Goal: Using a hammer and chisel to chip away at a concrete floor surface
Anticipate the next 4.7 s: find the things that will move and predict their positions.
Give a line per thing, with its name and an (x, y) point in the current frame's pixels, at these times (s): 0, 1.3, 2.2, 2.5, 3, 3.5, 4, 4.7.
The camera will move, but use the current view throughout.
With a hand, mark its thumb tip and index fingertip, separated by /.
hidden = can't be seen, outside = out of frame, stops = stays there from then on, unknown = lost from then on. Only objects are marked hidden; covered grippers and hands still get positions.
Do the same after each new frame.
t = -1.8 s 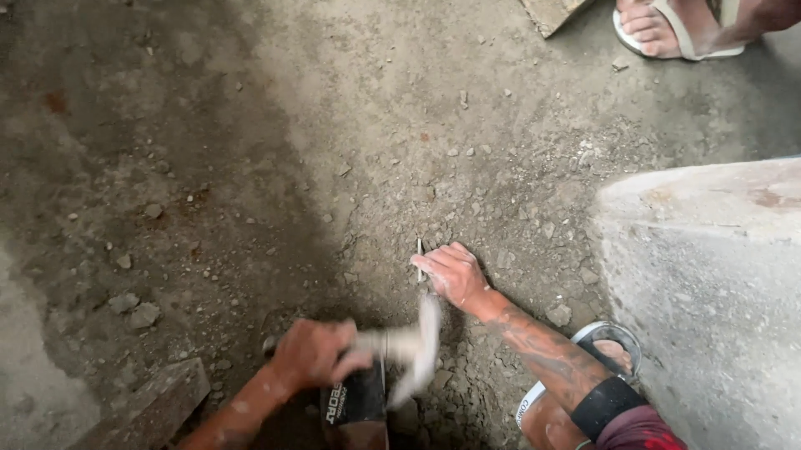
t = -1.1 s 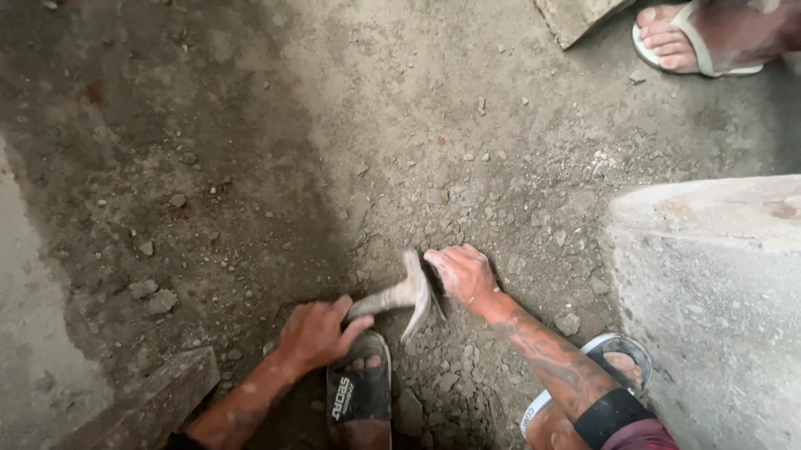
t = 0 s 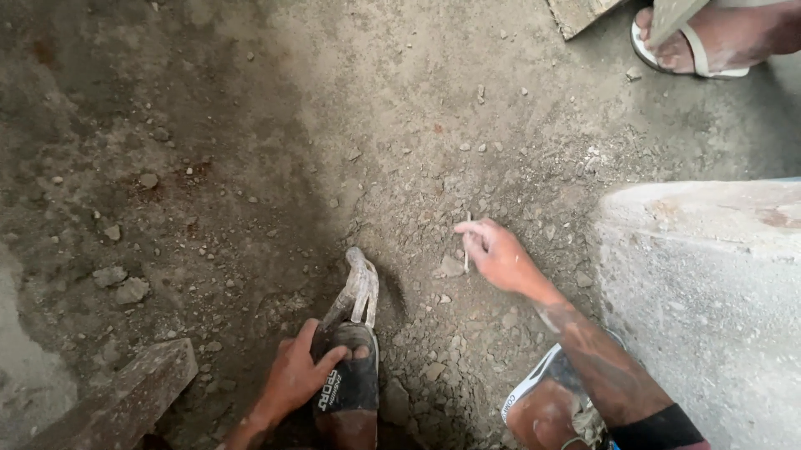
claw hammer: (335, 312) (324, 303) (314, 215) (340, 233) (307, 226) (321, 256) (322, 265) (329, 279)
thin metal nail chisel: (467, 243) hidden (407, 208) (405, 211) hidden hidden hidden hidden
left hand: (341, 347)/(314, 320) (327, 338)/(314, 340) (324, 254)/(321, 272) (337, 262)/(330, 283) (319, 259)/(318, 274) (332, 283)/(330, 302) (321, 290)/(323, 315) (338, 306)/(344, 330)
right hand: (468, 244)/(452, 231) (435, 198)/(439, 216) (409, 216)/(410, 220) (408, 220)/(414, 223) (438, 221)/(437, 227) (435, 261)/(420, 264) (413, 327)/(406, 320) (416, 319)/(421, 317)

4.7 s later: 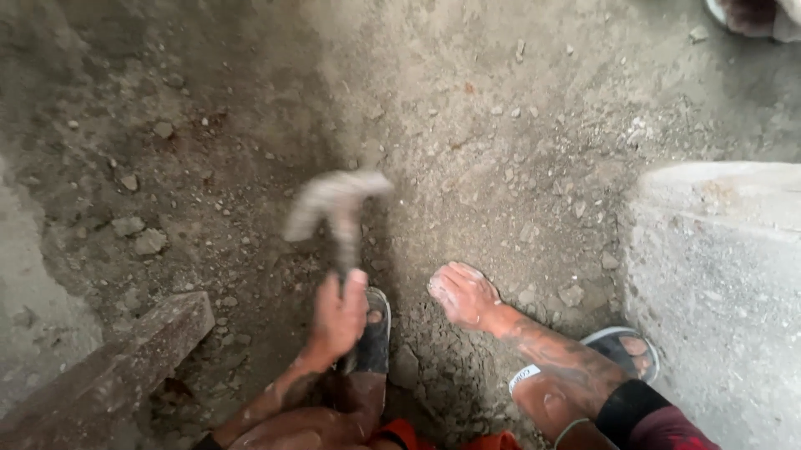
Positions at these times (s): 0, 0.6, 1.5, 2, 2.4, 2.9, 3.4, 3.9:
claw hammer: (347, 244) (385, 243) (402, 245) (407, 242) (401, 219) (401, 227) (389, 247) (401, 291)
thin metal nail chisel: hidden hidden hidden hidden hidden hidden (464, 246) (476, 234)
left hand: (355, 273)/(360, 297) (384, 266)/(380, 282) (404, 271)/(394, 284) (410, 271)/(397, 278) (399, 252)/(388, 269) (409, 265)/(402, 265) (385, 275)/(375, 275) (377, 312)/(372, 303)
right hand: (432, 289)/(437, 288) (431, 286)/(437, 285) (432, 285)/(438, 284) (435, 289)/(435, 278) (433, 285)/(442, 286) (434, 286)/(437, 283) (451, 258)/(447, 262) (470, 245)/(469, 243)

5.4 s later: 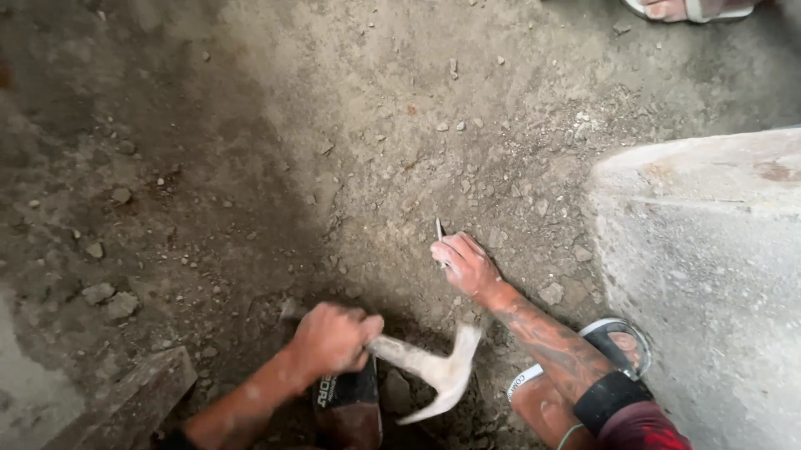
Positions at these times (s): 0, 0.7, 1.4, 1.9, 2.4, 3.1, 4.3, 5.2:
claw hammer: (400, 354) (393, 303) (402, 321) (393, 299) (397, 316) (390, 294) (393, 298) (396, 305)
thin metal nail chisel: (441, 241) (441, 234) (440, 227) (442, 228) (441, 227) (440, 224) (442, 220) (440, 216)
left hand: (366, 342)/(356, 331) (368, 329)/(353, 324) (370, 331)/(363, 322) (363, 309)/(358, 303) (368, 312)/(362, 302) (361, 314)/(356, 295) (361, 310)/(355, 294) (355, 307)/(353, 291)
right hand: (441, 252)/(429, 249) (443, 248)/(431, 241) (446, 244)/(433, 237) (446, 243)/(432, 236) (446, 242)/(433, 237) (448, 242)/(432, 236) (448, 235)/(431, 231) (448, 234)/(429, 225)

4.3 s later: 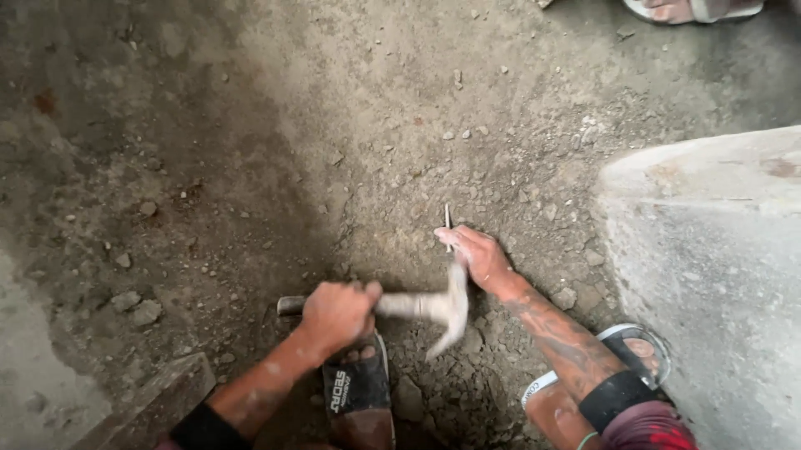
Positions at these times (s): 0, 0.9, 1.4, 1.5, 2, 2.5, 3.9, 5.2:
claw hammer: (400, 305) (404, 312) (397, 290) (404, 312) (389, 325) (352, 301) (301, 181) (288, 209)
thin metal nail chisel: (448, 228) (446, 223) (447, 219) (448, 221) hidden hidden (386, 185) (386, 191)
left hand: (370, 317)/(364, 301) (363, 314)/(361, 298) (365, 309)/(359, 293) (365, 311)/(364, 294) (363, 344)/(357, 330) (350, 342)/(329, 315) (315, 230)/(306, 242) (308, 234)/(313, 252)
right hand: (455, 243)/(438, 238) (454, 241)/(435, 233) (456, 240)/(438, 232) (455, 239)/(434, 231) (482, 196)/(477, 213) (434, 232)/(432, 212) (374, 188)/(394, 198) (374, 201)/(398, 203)

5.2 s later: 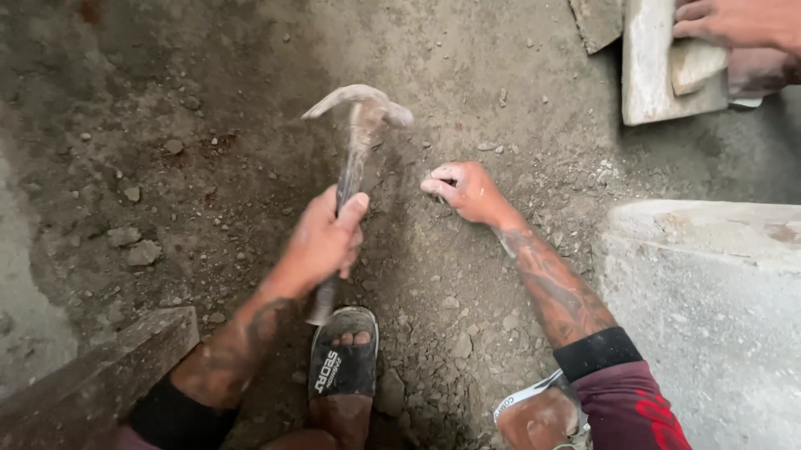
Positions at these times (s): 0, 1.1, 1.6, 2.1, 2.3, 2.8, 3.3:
claw hammer: (352, 175) (339, 204) (349, 231) (349, 234) (354, 233) (382, 214) (397, 240)
thin metal nail chisel: (432, 183) hidden hidden hidden hidden (486, 201) (488, 202)
left hand: (365, 203)/(363, 222) (347, 227)/(343, 242) (358, 264)/(352, 272) (356, 263)/(354, 268) (358, 255)/(354, 272) (389, 247)/(381, 258) (402, 260)/(390, 279)
right hand: (419, 189)/(439, 197) (434, 273)/(439, 282) (456, 219)/(468, 223) (478, 297)/(481, 298) (466, 212)/(461, 218) (494, 185)/(482, 188) (497, 189)/(483, 190)

